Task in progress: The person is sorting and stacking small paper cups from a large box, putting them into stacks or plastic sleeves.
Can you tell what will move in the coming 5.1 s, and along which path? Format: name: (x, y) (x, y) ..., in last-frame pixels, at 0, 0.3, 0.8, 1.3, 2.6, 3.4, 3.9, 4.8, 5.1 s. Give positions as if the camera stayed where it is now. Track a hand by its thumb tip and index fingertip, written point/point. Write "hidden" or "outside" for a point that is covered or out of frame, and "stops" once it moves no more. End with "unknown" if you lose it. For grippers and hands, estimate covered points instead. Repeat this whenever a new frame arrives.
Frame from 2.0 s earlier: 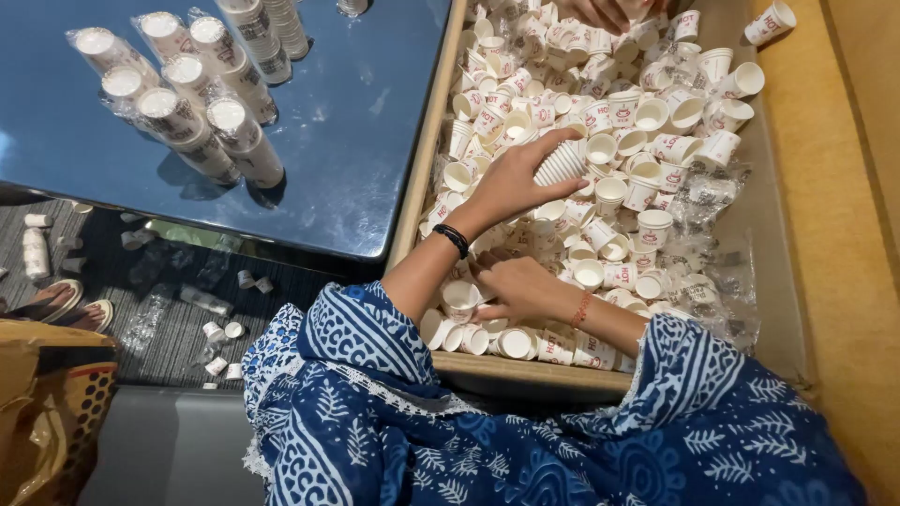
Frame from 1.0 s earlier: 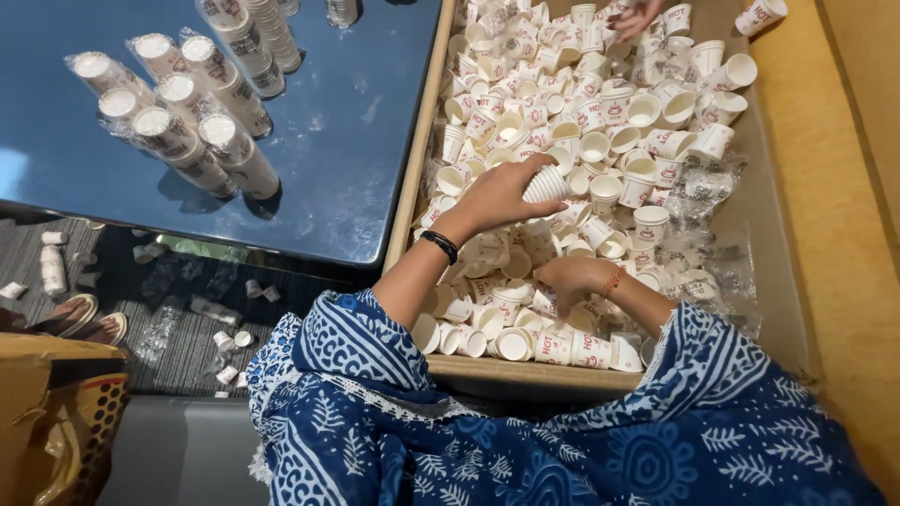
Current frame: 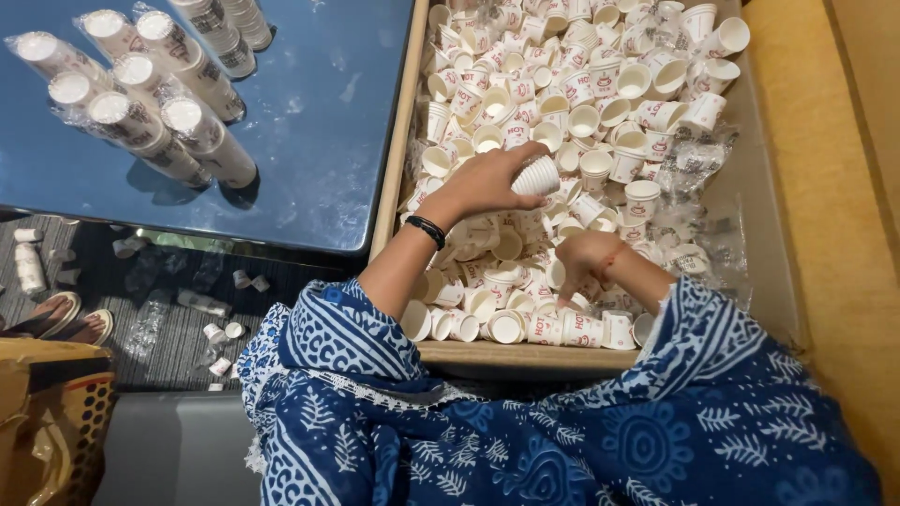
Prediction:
tall stack of white paper cups: (533, 179) (534, 186) (547, 187) (541, 180) (554, 191) (570, 193) (610, 110) (639, 101) (627, 113)
white paper cup with red print: hidden hidden hidden (570, 235) (614, 179) hidden hidden hidden hidden
left hand: (541, 206)/(545, 151) (536, 213)/(545, 157) (552, 220)/(573, 149) (540, 206)/(558, 154) (549, 223)/(575, 166) (562, 235)/(578, 171) (601, 236)/(602, 214) (534, 225)/(552, 207) (481, 170)/(486, 155)
right hand: (563, 302)/(579, 274) (586, 243)/(586, 239) (577, 169)/(578, 164) (585, 266)/(582, 257) (623, 165)/(617, 155) (588, 190)/(573, 137) (647, 114)/(604, 89) (687, 101)/(622, 97) (682, 114)/(623, 106)

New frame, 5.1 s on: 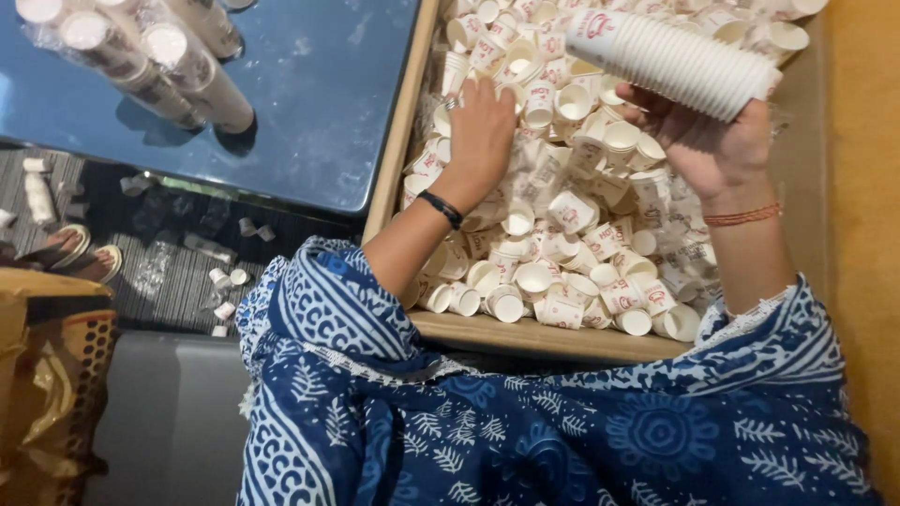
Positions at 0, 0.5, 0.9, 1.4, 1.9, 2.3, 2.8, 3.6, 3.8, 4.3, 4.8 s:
tall stack of white paper cups: (671, 63) (680, 57) (698, 55) (688, 48) (688, 58) (703, 65) (669, 126) (702, 109) (665, 128) (657, 104) (615, 109)
clear plastic sleeve: hidden (559, 177) (522, 142) (459, 156) (525, 146) (516, 165) (540, 194) (547, 166) (543, 167) (539, 149) (515, 134)
left hand: (496, 122)/(503, 104) (533, 166)/(532, 171) (496, 179)/(485, 88) (518, 156)/(520, 152) (548, 95)/(538, 110) (546, 114)/(548, 109) (568, 159)/(562, 156) (567, 119)/(567, 124) (562, 111)/(564, 117) (549, 95)/(558, 95) (525, 67)/(533, 77)
right hand: (737, 68)/(668, 55) (730, 75)/(672, 62) (746, 70)/(687, 61) (751, 56)/(684, 43) (749, 56)/(686, 41) (771, 46)/(692, 40) (753, 118)/(659, 94) (778, 100)/(696, 76) (727, 110)/(664, 94) (715, 85)/(660, 69) (665, 117)/(606, 94)

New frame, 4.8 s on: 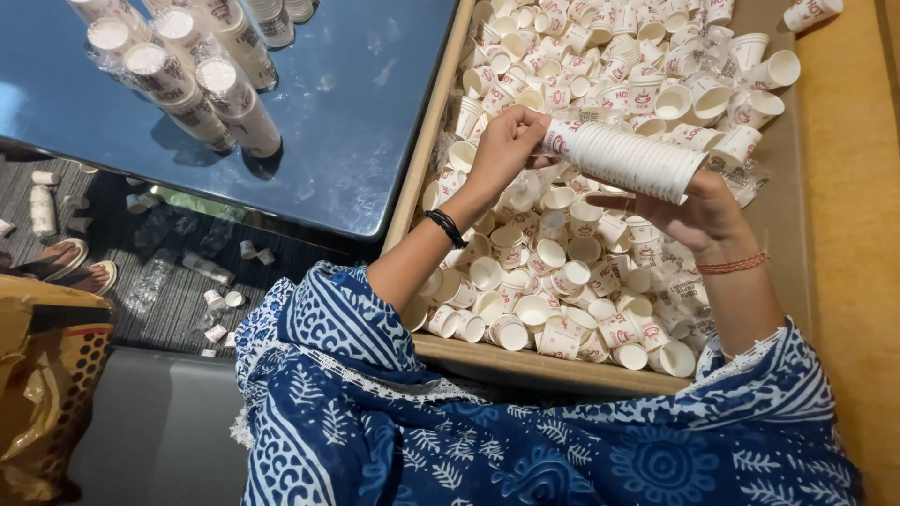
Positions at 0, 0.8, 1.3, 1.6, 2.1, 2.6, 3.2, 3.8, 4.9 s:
tall stack of white paper cups: (624, 157) (632, 146) (604, 168) (530, 198) (518, 218) (582, 211) (585, 223) (590, 178) (579, 143)
clear plastic sleeve: (532, 176) (542, 150) (534, 150) (507, 198) (494, 219) (582, 211) (585, 220) (591, 175) (579, 137)
left hand: (544, 118)/(550, 128) (551, 123)/(540, 119) (605, 180)/(601, 169) (627, 203)/(621, 197) (641, 215)/(625, 210) (616, 176)/(602, 164) (604, 163)/(604, 159) (608, 184)/(599, 107) (598, 186)/(600, 132)
right hand: (669, 166)/(616, 144) (667, 163)/(659, 133) (639, 185)/(634, 165) (611, 200)/(612, 192) (593, 213)/(593, 180) (643, 180)/(651, 171) (633, 180)/(637, 164) (673, 154)/(691, 120) (652, 153)/(616, 128)

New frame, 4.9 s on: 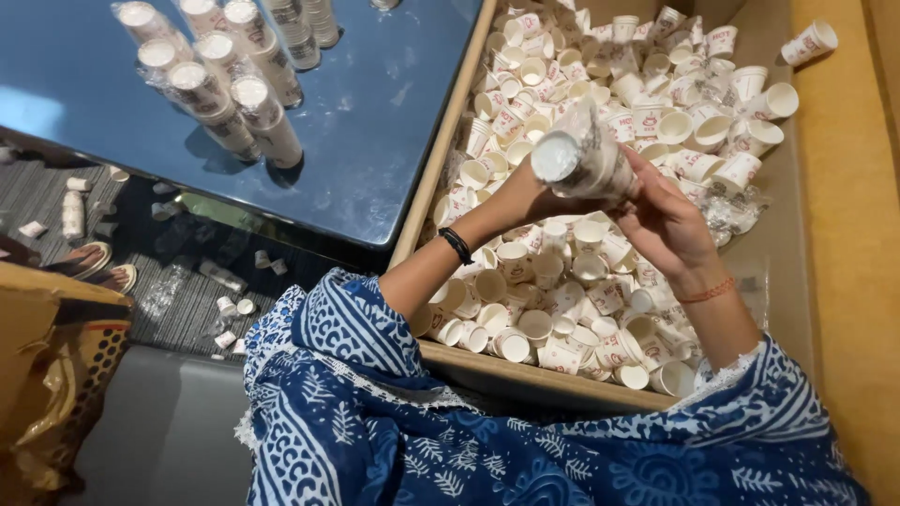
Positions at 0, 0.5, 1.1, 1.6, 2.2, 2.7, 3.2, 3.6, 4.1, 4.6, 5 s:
tall stack of white paper cups: (584, 166) (286, 136) (242, 131) (226, 94) (197, 65) (191, 58) (196, 68) stops
clear plastic sleeve: (584, 160) (285, 133) (242, 131) (226, 94) (197, 65) (191, 58) (196, 68) stops
bunch of sleeved cup stacks: (221, 82) (221, 82) (221, 82) (203, 50) (180, 43) stops
short stack of white paper cups: hidden hidden hidden hidden hidden hidden hidden (579, 210) (575, 205) (556, 208) (574, 220)
left hand: (600, 206)/(604, 156) (328, 153)/(278, 128) (315, 154)/(192, 147) (290, 111)/(174, 109) (269, 89)/(157, 78) (252, 81)/(123, 73) (294, 18)/outside (567, 269)/(573, 170) (586, 239)/(577, 161) (574, 226)/(551, 196) (586, 251)/(572, 201)
right hand: (652, 177)/(618, 153) (580, 220)/(547, 199) (572, 229)/(548, 213) (575, 225)/(555, 214) (580, 224)/(566, 218) (578, 268)/(574, 243) (526, 256)/(523, 228) (589, 226)/(591, 223) (594, 216)/(591, 212) (596, 239)/(610, 235) (584, 226)/(579, 218)

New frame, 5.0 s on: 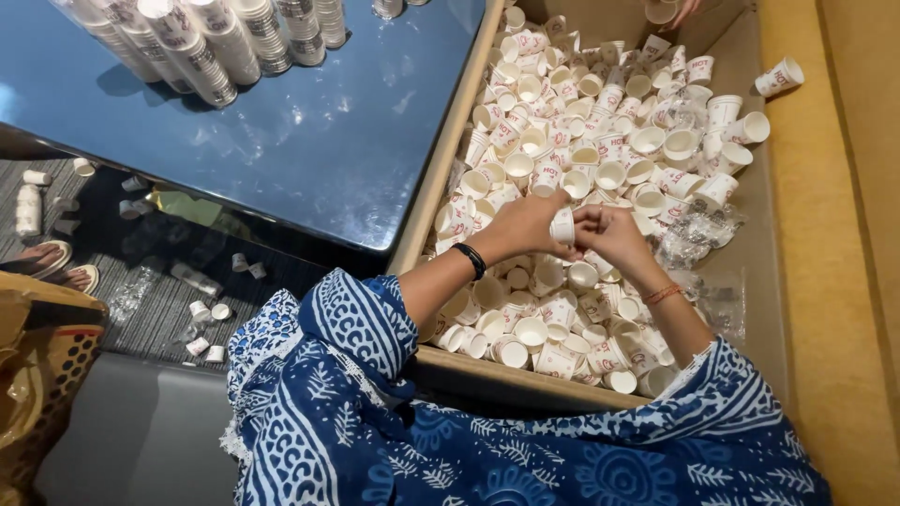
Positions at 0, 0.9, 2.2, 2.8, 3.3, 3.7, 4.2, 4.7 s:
short stack of white paper cups: (561, 226) hidden (558, 216) (573, 230) (570, 219) (579, 231) (563, 227) (568, 229)
few nested HOT paper cups: hidden hidden (630, 219) (655, 219) (631, 222) (622, 219) hidden hidden
left hand: (573, 257)/(560, 207) (527, 237)/(517, 219) (559, 236)/(563, 185) (576, 258)/(594, 217) (570, 243)/(590, 199) (575, 263)/(615, 193) (559, 251)/(588, 208) (578, 255)/(570, 207)
right hand: (570, 233)/(565, 225) (491, 152)/(492, 144) (650, 204)/(649, 196) (670, 210)/(668, 197) (653, 207)/(655, 198) (638, 210)/(628, 198) (575, 246)/(579, 249) (599, 241)/(591, 228)

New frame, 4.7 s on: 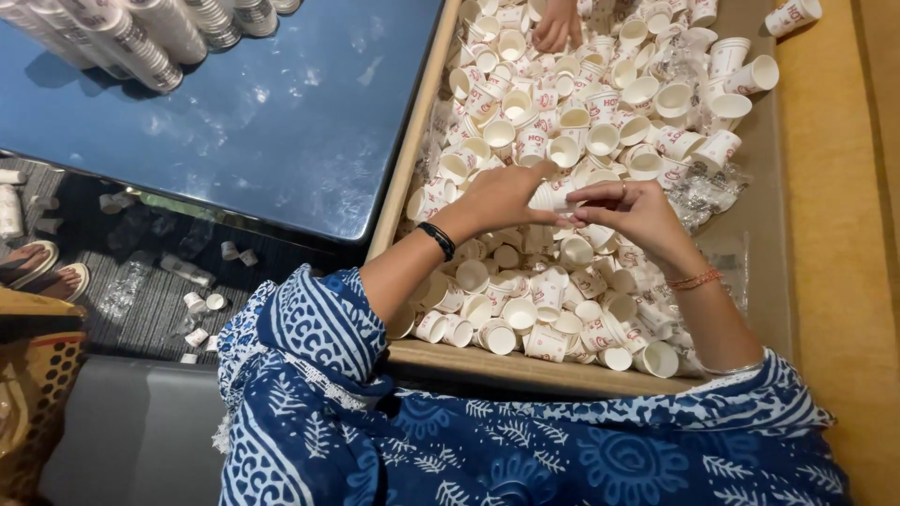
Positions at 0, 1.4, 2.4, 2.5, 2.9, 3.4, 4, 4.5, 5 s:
short stack of white paper cups: (551, 198) (543, 212) (541, 220) (539, 217) (541, 210) (539, 216) (552, 197) stops
white paper cup with red print: hidden hidden (546, 265) (559, 221) hidden hidden hidden hidden hidden
left hand: (562, 226)/(553, 173) (549, 237)/(538, 195) (538, 241)/(525, 209) (535, 241)/(522, 208) (559, 231)/(564, 182) (542, 238)/(530, 200) (556, 228)/(579, 176) (565, 229)/(590, 167) (565, 226)/(580, 163)
right hand: (584, 209)/(576, 195) (562, 327)/(541, 310) (554, 268)/(543, 250) (567, 237)/(564, 217) (579, 185)/(567, 184) (565, 271)/(568, 267) (588, 191)/(583, 180) (602, 184)/(597, 174) (596, 181)/(594, 169)

